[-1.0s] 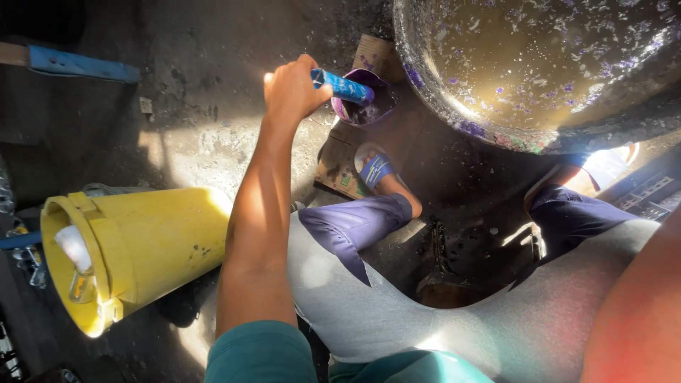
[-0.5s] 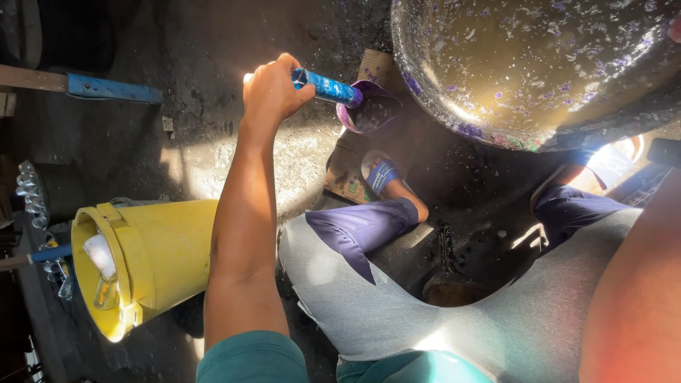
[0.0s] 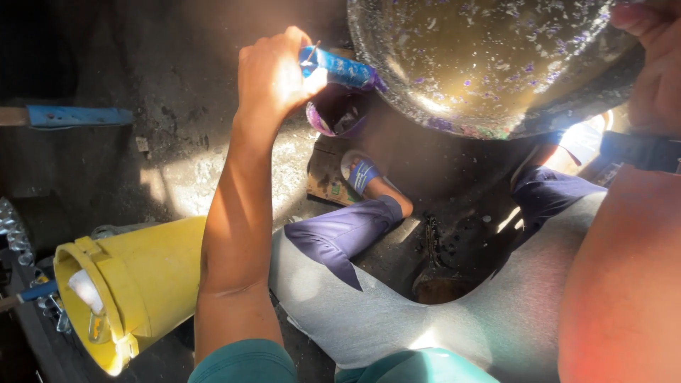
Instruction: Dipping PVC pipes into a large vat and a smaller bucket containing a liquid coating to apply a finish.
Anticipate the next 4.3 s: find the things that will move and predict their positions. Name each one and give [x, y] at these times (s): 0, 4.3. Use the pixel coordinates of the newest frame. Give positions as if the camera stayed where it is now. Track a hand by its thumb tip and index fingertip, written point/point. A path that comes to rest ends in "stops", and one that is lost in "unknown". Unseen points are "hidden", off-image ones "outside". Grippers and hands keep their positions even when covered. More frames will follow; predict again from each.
blue PVC pipe with string: [340, 69] [317, 71]
left hand: [323, 72]/[305, 55] [296, 74]/[284, 52]
right hand: [632, 13]/[649, 11] outside

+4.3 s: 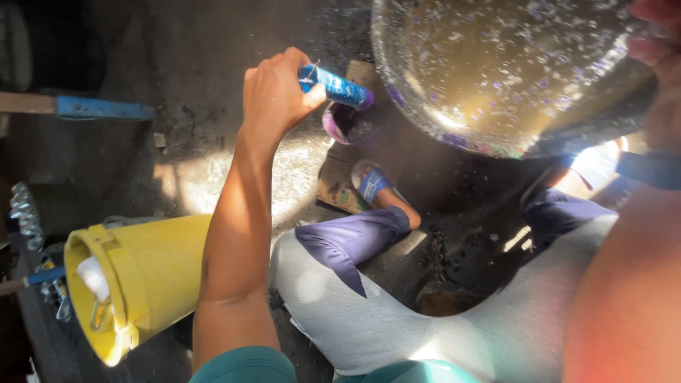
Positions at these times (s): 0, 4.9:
blue PVC pipe with string: [336, 87] [479, 70]
left hand: [317, 89]/[307, 68] [466, 75]/[462, 49]

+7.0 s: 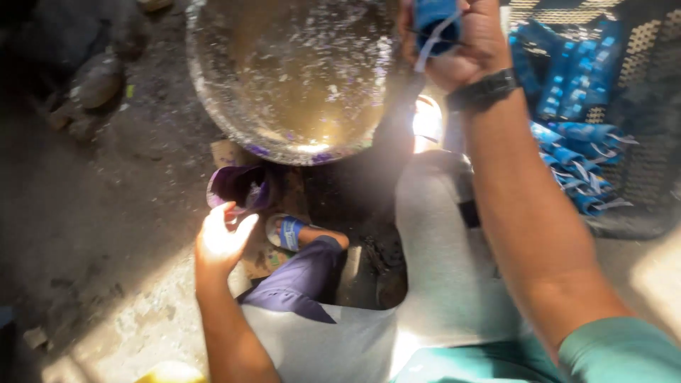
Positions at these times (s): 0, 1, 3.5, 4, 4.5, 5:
blue PVC pipe with string: [436, 19] [513, 92] hidden [503, 97] hidden hidden
blue PVC pipe with string: hidden hidden hidden hidden [496, 17] [256, 133]
left hand: [252, 218]/[232, 205] [265, 218]/[248, 219] [273, 206]/[254, 208] [270, 217]/[253, 214] [357, 127]/[365, 116] [273, 163]/[270, 144]
right hand: [431, 9]/[423, 7] [502, 100]/[520, 103] [517, 74]/[528, 70] unknown

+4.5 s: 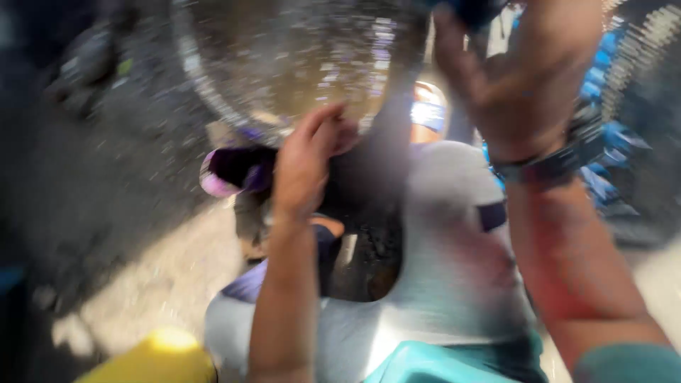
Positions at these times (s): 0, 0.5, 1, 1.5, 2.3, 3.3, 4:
blue PVC pipe with string: [470, 11] [230, 120] [266, 140] [277, 136] [179, 172] [220, 163] [154, 186]
left hand: [334, 120]/[345, 107] [246, 153]/[247, 131] [273, 235]/[273, 147] [297, 199]/[237, 168] [185, 175]/[163, 171] [217, 166]/[200, 162] [137, 193]/[121, 195]
right hand: [443, 9]/outside [265, 199]/[256, 178] [258, 129]/[259, 112] [274, 92]/[287, 98] [278, 77]/[285, 86] [259, 78]/[273, 76] [298, 38]/[304, 41]

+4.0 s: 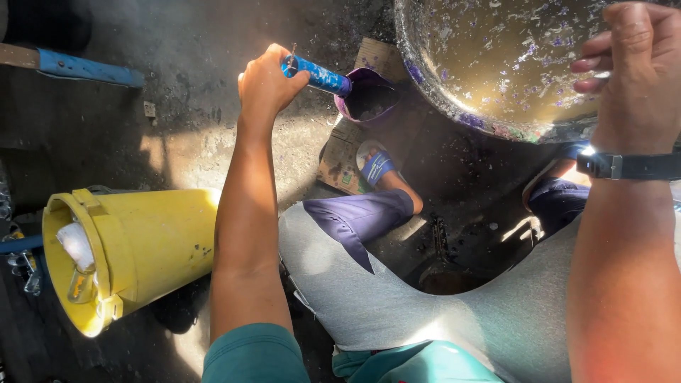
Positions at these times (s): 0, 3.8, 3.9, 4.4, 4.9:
blue PVC pipe with string: [318, 77] [338, 76] [333, 74] [347, 64] [492, 65]
left hand: [303, 74]/[288, 68] [322, 74]/[311, 59] [319, 72]/[307, 56] [337, 62]/[325, 45] [478, 72]/[477, 45]

